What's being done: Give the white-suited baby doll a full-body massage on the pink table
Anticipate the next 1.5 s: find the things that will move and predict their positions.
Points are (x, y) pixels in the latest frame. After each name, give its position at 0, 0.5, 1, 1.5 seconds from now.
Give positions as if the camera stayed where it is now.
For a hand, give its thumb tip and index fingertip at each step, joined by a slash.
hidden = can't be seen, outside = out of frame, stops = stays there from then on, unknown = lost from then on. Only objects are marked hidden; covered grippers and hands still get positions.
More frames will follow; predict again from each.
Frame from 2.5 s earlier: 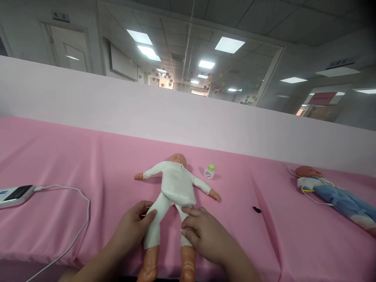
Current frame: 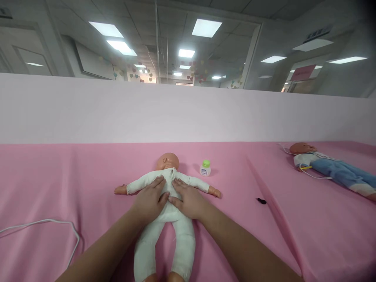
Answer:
left hand: (167, 191)/(165, 178) (169, 192)/(164, 174) stops
right hand: (169, 197)/(172, 180) (169, 196)/(175, 175) (170, 188)/(177, 172) (172, 186)/(178, 170)

